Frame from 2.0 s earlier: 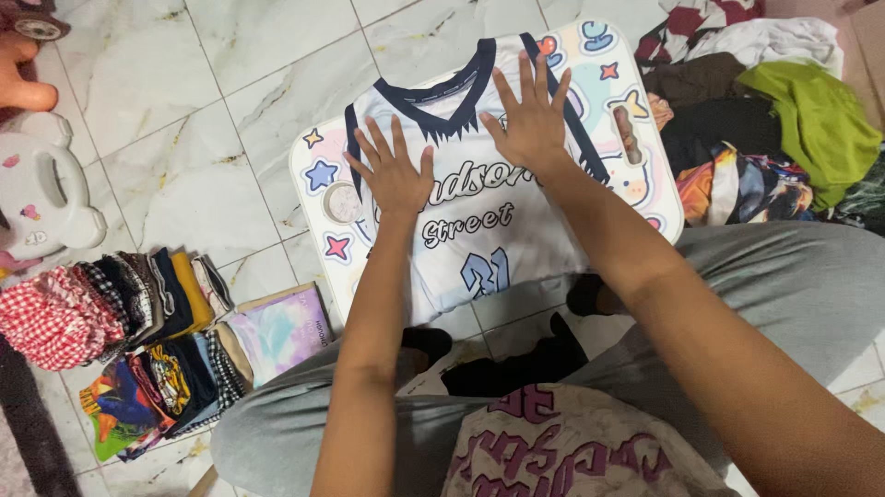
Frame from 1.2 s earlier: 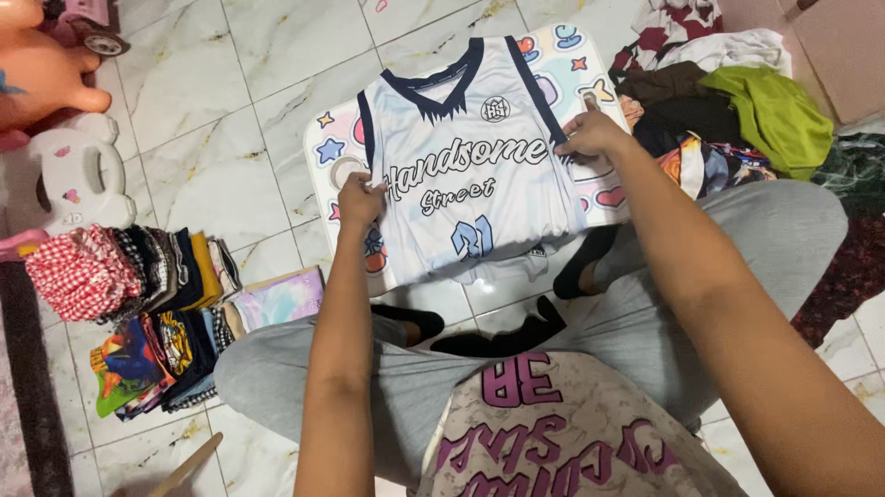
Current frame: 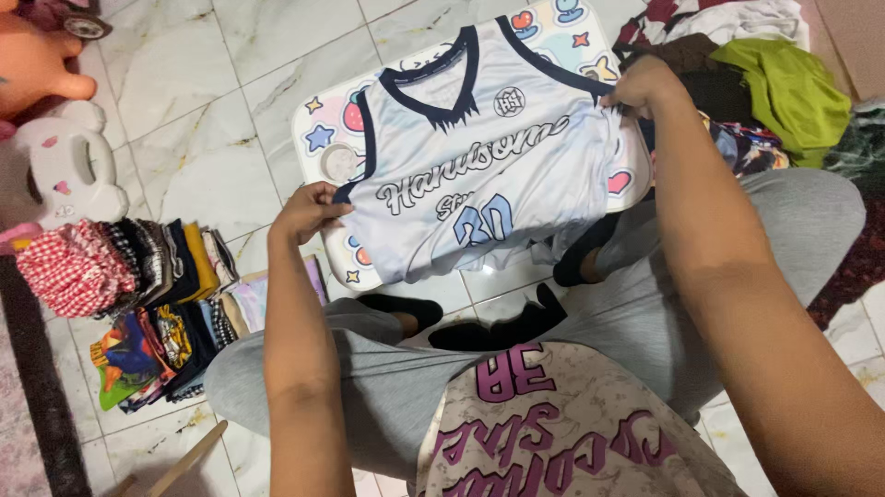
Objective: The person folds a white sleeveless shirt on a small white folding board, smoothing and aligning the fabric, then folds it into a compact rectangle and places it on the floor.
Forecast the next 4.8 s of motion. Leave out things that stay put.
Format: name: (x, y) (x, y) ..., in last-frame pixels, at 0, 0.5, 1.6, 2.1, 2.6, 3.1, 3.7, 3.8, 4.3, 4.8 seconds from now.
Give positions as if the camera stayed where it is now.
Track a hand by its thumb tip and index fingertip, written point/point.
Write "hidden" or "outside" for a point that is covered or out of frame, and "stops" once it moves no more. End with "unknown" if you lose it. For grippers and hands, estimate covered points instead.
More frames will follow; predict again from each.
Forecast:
white sleeveless jersey with navy trim: (477, 166) (469, 152) (468, 145) (461, 154) (464, 141) (463, 133) (452, 124) (453, 124) (460, 123) (461, 99)
left hand: (349, 213)/(344, 202) (312, 149)/(281, 128) (364, 191)/(347, 203) (330, 183)/(316, 186) (365, 213)/(349, 217) (361, 213)/(340, 219) (383, 237)/(367, 219) (376, 238)/(370, 224) (351, 199)/(351, 189) (318, 183)/(303, 167)
right hand: (600, 102)/(615, 101) (596, 34)/(616, 14) (588, 115)/(609, 112) (601, 96)/(610, 94) (596, 125)/(612, 117) (600, 128)/(623, 106) (566, 181)/(566, 163) (570, 181)/(565, 167) (607, 128)/(601, 106) (624, 33)/(624, 22)

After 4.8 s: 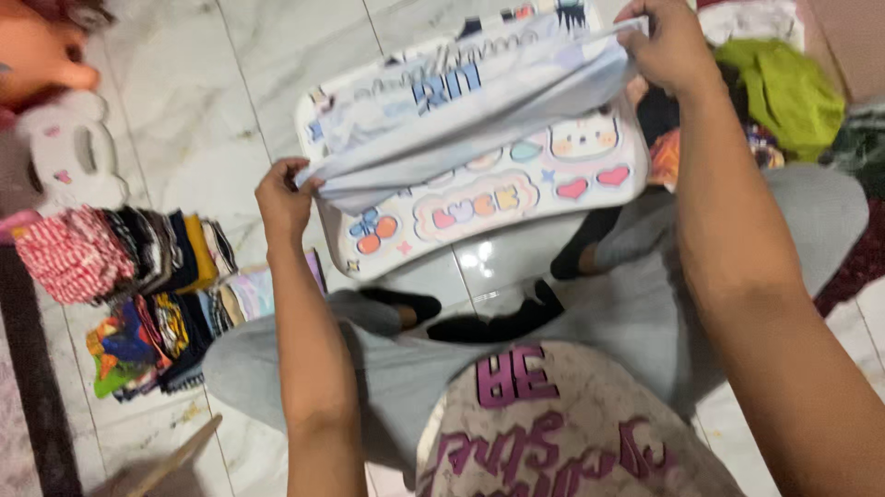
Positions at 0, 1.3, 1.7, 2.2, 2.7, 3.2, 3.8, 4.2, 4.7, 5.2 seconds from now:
left hand: (322, 182)/(308, 166) (326, 174)/(324, 167) (405, 171)/(399, 135) (412, 169)/(401, 151) (418, 185)/(400, 180) (359, 163)/(358, 148) (350, 156)/(349, 151) stops
right hand: (622, 44)/(622, 33) (649, 84)/(666, 69) (458, 152)/(443, 123) (431, 180)/(431, 151) (443, 179)/(434, 170) (456, 162)/(461, 156) (462, 129)/(478, 124) (461, 123)/(462, 116) (468, 130)/(471, 127) (467, 130)/(471, 126)

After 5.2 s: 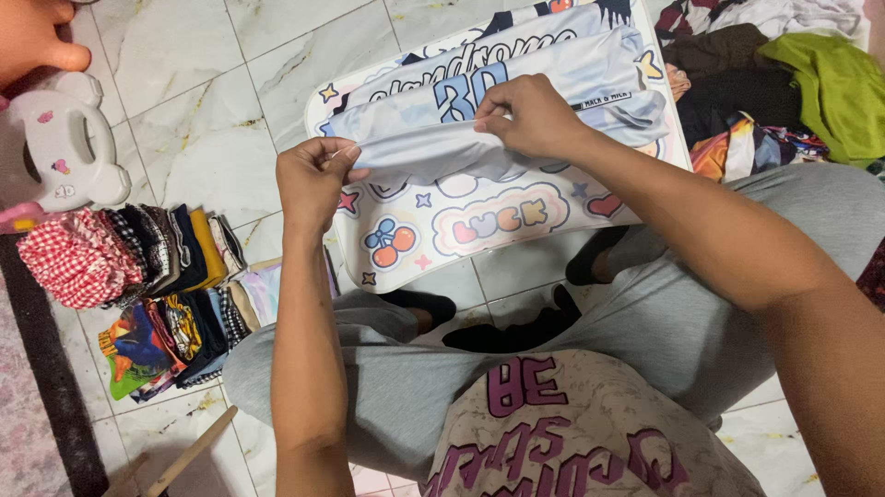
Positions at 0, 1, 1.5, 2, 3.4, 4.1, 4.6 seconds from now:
white sleeveless jersey with navy trim: (473, 101) (474, 103) (482, 102) (478, 110) (482, 113) (485, 116) (485, 119)
left hand: (352, 148)/(353, 148) (354, 158)/(355, 157) (459, 169)/(451, 136) (373, 157)/(374, 154) (359, 157)/(359, 159) (372, 172)/(376, 165) (372, 160)/(372, 156)
right hand: (479, 126)/(484, 121) (477, 123)/(479, 119) (455, 164)/(457, 156) (488, 143)/(489, 107) (478, 168)/(480, 153) (475, 206)/(475, 199) (477, 199)/(447, 176)

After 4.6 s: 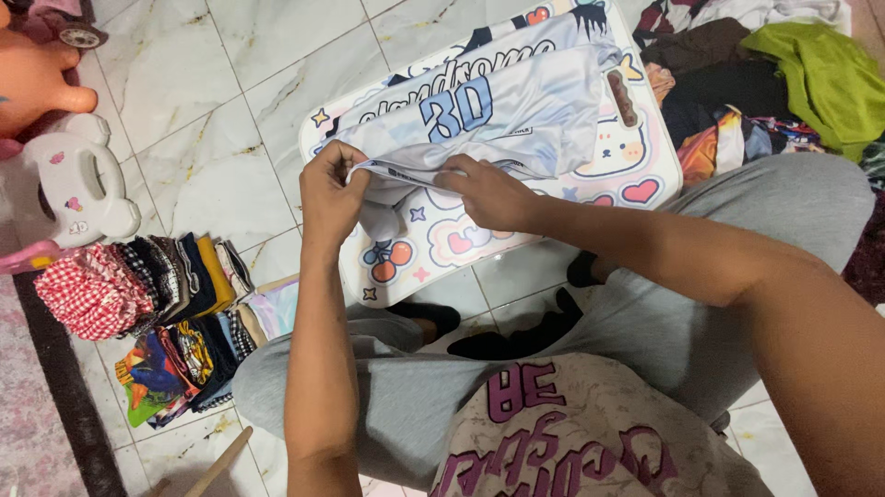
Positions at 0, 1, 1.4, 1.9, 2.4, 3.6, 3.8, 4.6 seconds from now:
left hand: (362, 170)/(362, 166) (349, 170)/(347, 170) (357, 167)/(360, 157) (369, 161)/(365, 153) (364, 157)/(363, 153) (443, 168)/(437, 133) (434, 160)/(431, 131) (358, 145)/(358, 142)
right hand: (470, 200)/(439, 180) (484, 144)/(474, 137) (496, 105)/(500, 101) (496, 96)/(505, 94) (496, 91)/(493, 82) (443, 166)/(437, 158) (457, 160)/(437, 146) (523, 123)/(505, 99)

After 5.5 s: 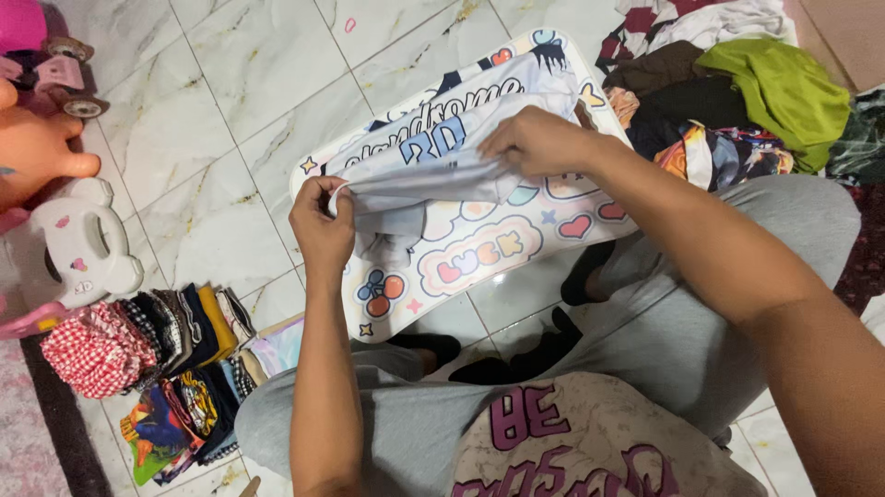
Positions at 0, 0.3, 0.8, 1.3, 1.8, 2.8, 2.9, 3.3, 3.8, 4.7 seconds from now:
white sleeveless jersey with navy trim: (442, 152) (443, 157) (438, 155) (434, 153) (433, 152) (457, 171) (458, 171) (453, 160) (443, 161) (410, 101)
left hand: (343, 187)/(344, 184) (347, 193)/(347, 190) (346, 191)/(346, 189) (345, 190)/(344, 189) (345, 189)/(344, 185) (483, 280)/(484, 262) (480, 276)/(482, 257) (402, 223)/(405, 224) (377, 231)/(365, 230) (171, 160)/(169, 153)
right hand: (511, 161)/(485, 156) (509, 179)/(487, 170) (487, 133)/(496, 127) (486, 115)/(505, 110) (490, 110)/(495, 99) (655, 13)/(646, 12) (664, 7)/(655, 5) unknown

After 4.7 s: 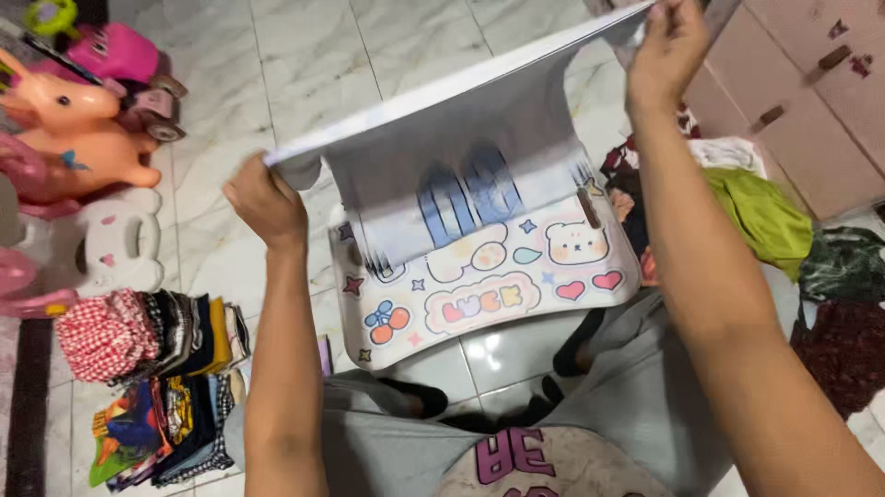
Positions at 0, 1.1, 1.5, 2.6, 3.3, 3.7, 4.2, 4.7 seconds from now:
white sleeveless jersey with navy trim: (463, 152) (461, 222) (460, 216) (469, 224) (474, 228) (469, 230) (475, 236) (474, 243)
left hand: (271, 163)/(271, 157) (384, 340)/(397, 322) (422, 313)/(406, 312) (357, 292)/(346, 298) (365, 295)/(351, 296) (362, 265)/(355, 274) (365, 267)/(348, 268) (361, 281)/(349, 281)
right hand: (650, 2)/(651, 5) (608, 252)/(602, 252) (558, 268)/(569, 255) (604, 222)/(608, 201) (605, 219)/(606, 197) (576, 197)/(585, 190) (578, 206)/(594, 198) (584, 209)/(594, 201)

